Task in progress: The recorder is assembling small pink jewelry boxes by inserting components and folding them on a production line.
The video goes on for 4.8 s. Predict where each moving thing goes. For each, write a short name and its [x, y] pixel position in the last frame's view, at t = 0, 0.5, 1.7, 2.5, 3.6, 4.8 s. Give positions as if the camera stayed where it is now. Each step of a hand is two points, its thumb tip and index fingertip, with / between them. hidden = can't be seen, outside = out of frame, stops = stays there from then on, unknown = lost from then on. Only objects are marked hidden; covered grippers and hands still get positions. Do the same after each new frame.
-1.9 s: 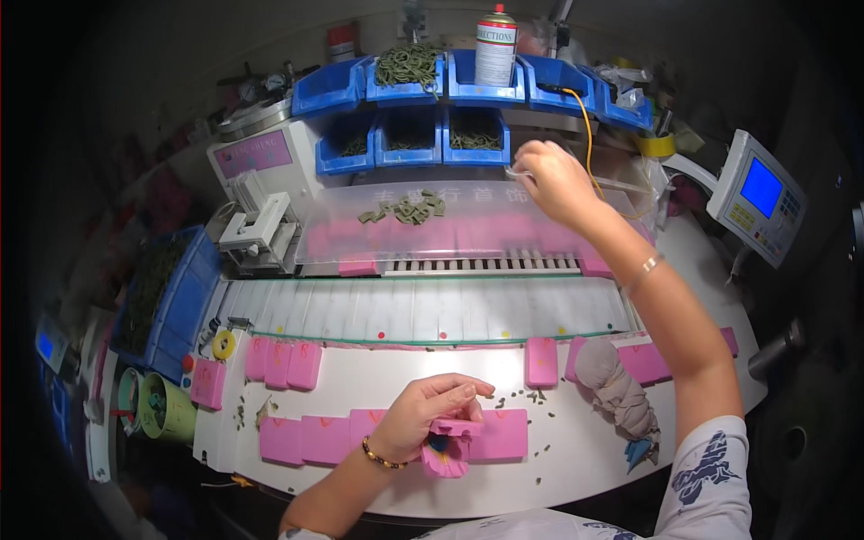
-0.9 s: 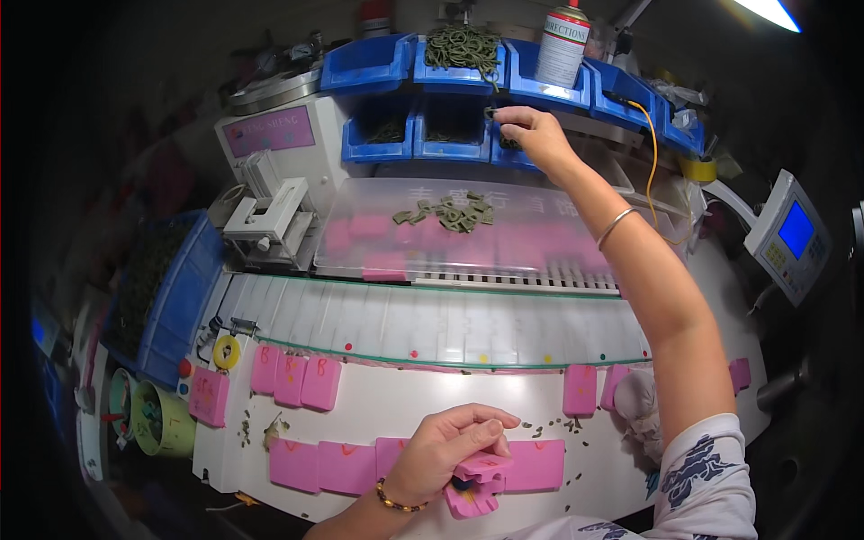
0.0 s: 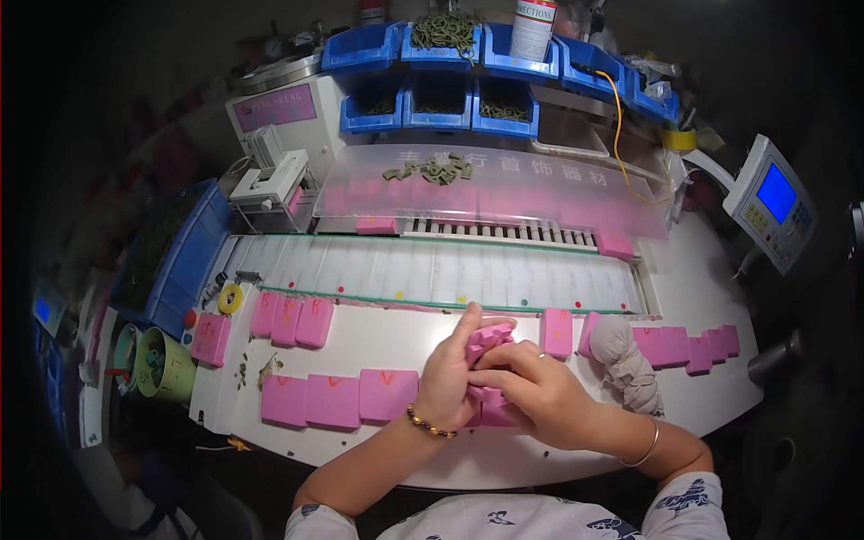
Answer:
pink rubber mold with blue core: [490, 364] [542, 392] [529, 405] [532, 443] [570, 414] [560, 404]
white cloth powder bag: [625, 360] [625, 360] [578, 343] [579, 364] [628, 373] [628, 373]
left hand: [462, 304]/[502, 322] [495, 325]/[539, 346] [476, 317]/[515, 323] [426, 344]/[455, 302] [527, 365]/[533, 358] [526, 392]/[537, 362]
right hand: [499, 411]/[473, 386] [521, 417]/[509, 390] [610, 381]/[606, 333] [587, 407]/[568, 367] [545, 384]/[548, 365] [556, 423]/[559, 415]

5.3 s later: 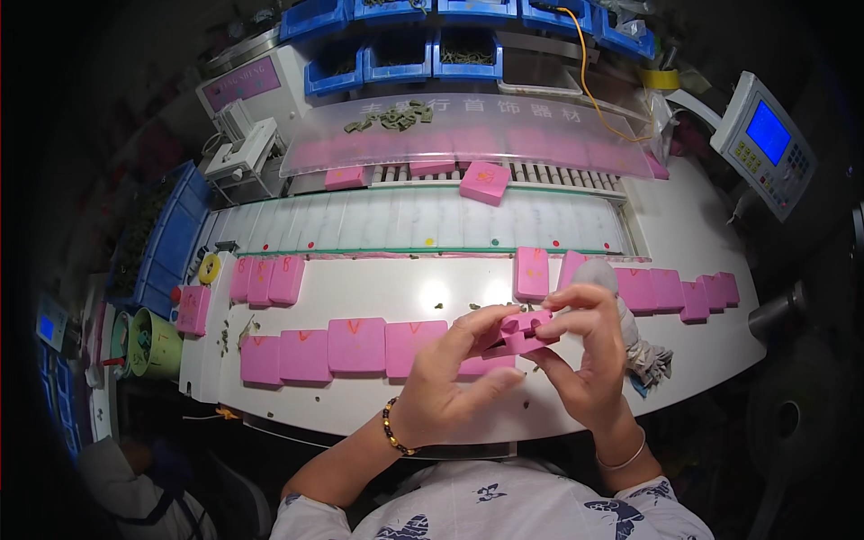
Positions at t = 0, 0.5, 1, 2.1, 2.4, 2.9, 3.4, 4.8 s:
pink rubber mold with blue core: [527, 332] [516, 391] [262, 217] [237, 211] [237, 211] [237, 211] hidden hidden
pink rubber mold with blue core: [286, 278] [286, 278] [286, 278] [286, 278] [286, 278] [286, 278] [286, 278] [510, 340]
pink rubber mold with orange mark: [485, 182] [485, 182] [485, 182] [433, 143] [468, 120] hidden hidden hidden
left hand: [509, 361]/[516, 318] [491, 410]/[506, 355] [285, 228]/[266, 214] [436, 188]/[425, 144] [479, 152]/[462, 121] [491, 155]/[487, 130] [430, 258]/[429, 216] [499, 376]/[508, 292]
right hand: [531, 346]/[547, 323] [534, 395]/[546, 331] [517, 343]/[521, 296] [515, 359]/[515, 325] [529, 359]/[532, 324] [533, 362]/[534, 328] [531, 365]/[531, 334] [534, 374]/[532, 304]

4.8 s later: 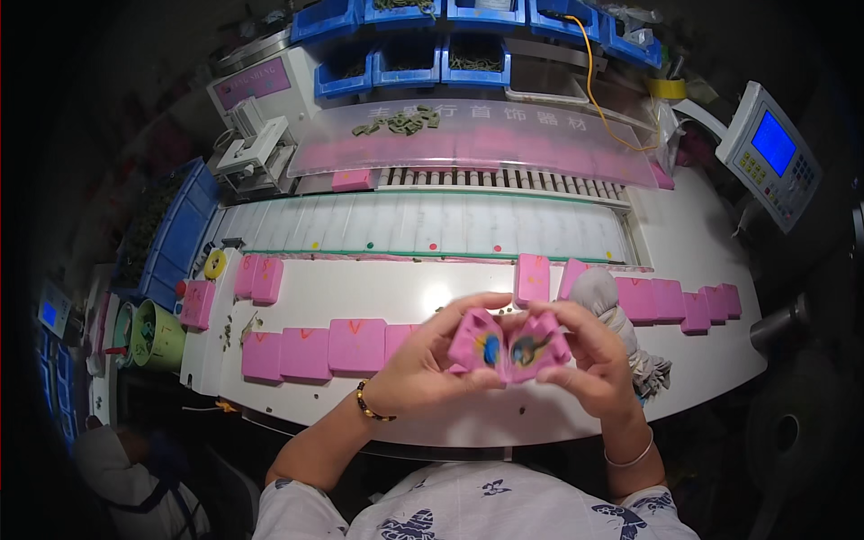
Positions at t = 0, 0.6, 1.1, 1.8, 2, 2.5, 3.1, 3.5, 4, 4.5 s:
pink rubber mold with blue core: [508, 346] [510, 324] [480, 358] [477, 346] [455, 314] [483, 397] [467, 388] [454, 388] [423, 116] [516, 298]
green wax ring: [525, 350] [514, 316] [481, 332] [462, 345] [476, 341] [488, 323] [477, 317] [477, 312] [408, 49] hidden
left hand: [495, 380]/[507, 298] [528, 356]/[500, 290] [485, 290]/[503, 311] [458, 287]/[456, 305] [427, 260]/[442, 280] [494, 341]/[504, 340] [482, 335]/[491, 330] [473, 331]/[482, 340] [435, 76]/[441, 93] [530, 253]/[542, 262]
right hand: [530, 381]/[531, 311] [532, 324]/[541, 274] [473, 391]/[495, 295] [490, 359]/[490, 346] [505, 366]/[506, 357] [514, 363]/[510, 350] [542, 335]/[544, 329] [517, 330]/[504, 312] [533, 329]/[523, 315] [519, 329]/[512, 301]

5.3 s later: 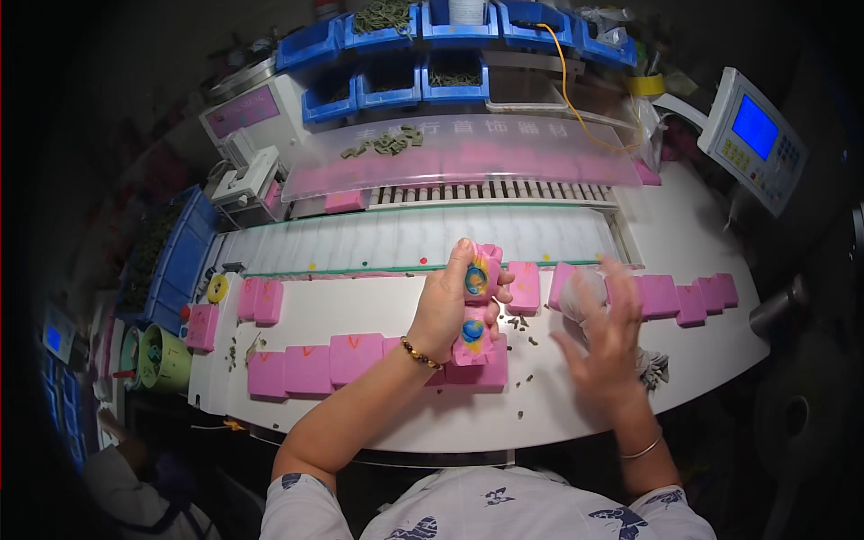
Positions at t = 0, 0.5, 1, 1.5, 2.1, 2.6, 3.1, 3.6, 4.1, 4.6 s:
pink rubber mold with blue core: [477, 305] [490, 323] [479, 316] [466, 294] [421, 292] [488, 315] [520, 340] [510, 341] [433, 296] [317, 229]
white cloth powder bag: [594, 308] [661, 259] [573, 274] [498, 337] [535, 324] [596, 381] stops
left hand: [461, 236]/[505, 277] [487, 259]/[515, 290] [461, 251]/[503, 285] [423, 283]/[473, 240] [375, 275]/[402, 226] [442, 260]/[480, 271] [501, 335]/[507, 315] [508, 365]/[506, 328] [458, 319]/[443, 288] [321, 225]/[303, 227]
right hand: [573, 328]/[583, 273] [649, 287]/[693, 231] [584, 310]/[562, 272] [530, 373]/[488, 334] [558, 359]/[531, 306] [516, 378]/[504, 361] [535, 345]/[538, 338] [525, 361]/[558, 315] [506, 333]/[521, 281] [500, 360]/[506, 312]

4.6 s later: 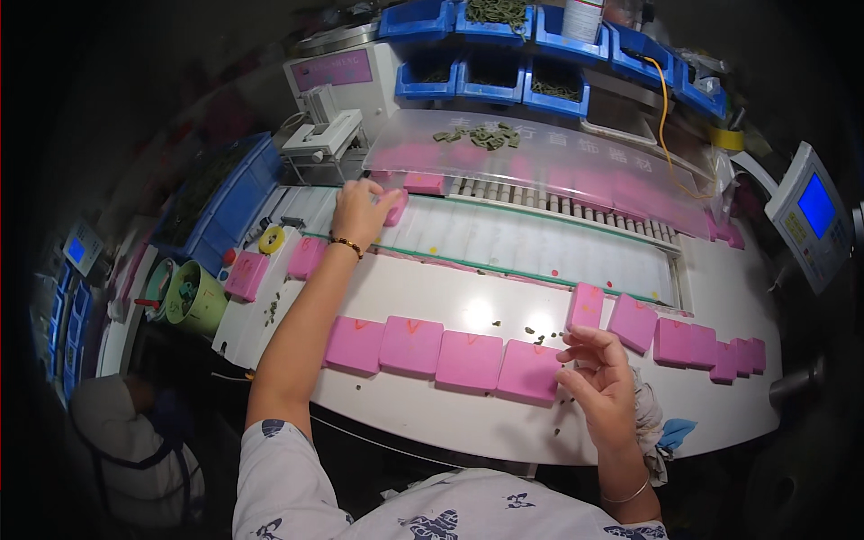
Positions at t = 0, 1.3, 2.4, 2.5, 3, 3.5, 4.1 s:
pink rubber mold with blue core: [393, 205] [353, 186] [353, 186] [353, 186] [353, 186] hidden hidden
pink rubber mold with yellow core: [319, 258] [555, 346] [538, 370] [533, 365] [539, 400] [527, 403] [513, 367]
green wax ring: hidden [567, 353] [532, 362] [529, 358] [564, 330] [554, 347] [547, 334]
left hand: [396, 202]/[376, 200] [535, 374]/[527, 310] [533, 309]/[539, 336] [520, 303]/[538, 334] [559, 345]/[572, 339] [554, 368]/[553, 370] [535, 347]/[534, 342]
right hand: [557, 375]/[573, 331] [560, 378]/[583, 310] [550, 368]/[558, 342] [550, 369]/[560, 354] [579, 352]/[597, 349] [565, 381]/[570, 375] [580, 348]/[583, 340]

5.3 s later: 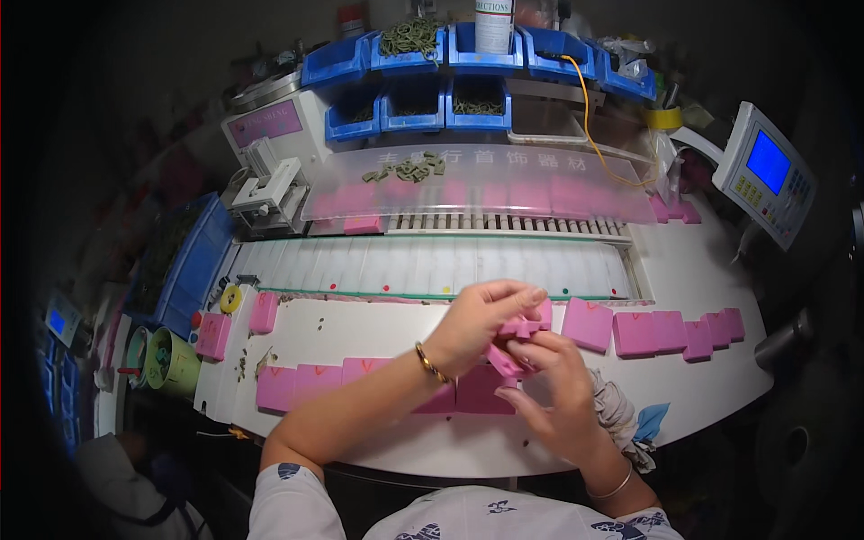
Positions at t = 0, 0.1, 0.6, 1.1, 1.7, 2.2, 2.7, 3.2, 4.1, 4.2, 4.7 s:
pink rubber mold with yellow core: [517, 343] [518, 356] [505, 353] [487, 358] [496, 372] [480, 365] [458, 353] [460, 349] [540, 377] [540, 382] [521, 349]
white cloth powder bag: [610, 408] [610, 408] [610, 408] [562, 377] [529, 370] [585, 347] [554, 374] [580, 373] [631, 420] stops
left hand: [533, 289]/[542, 295] [524, 298]/[540, 311] [492, 307]/[537, 324] [475, 296]/[514, 341] [492, 312]/[512, 351] [459, 312]/[496, 345] [419, 319]/[468, 311] [412, 301]/[457, 307] [529, 396]/[529, 366] [531, 401]/[527, 365] [527, 393]/[504, 363]
right hand: [517, 380]/[517, 347] [516, 384]/[507, 357] [520, 390]/[500, 366] [574, 415]/[575, 348] [553, 398]/[515, 373] [579, 382]/[579, 341] [577, 393]/[576, 351] [598, 398]/[580, 364] [542, 392]/[568, 353] [535, 408]/[549, 368] [515, 372]/[537, 347]

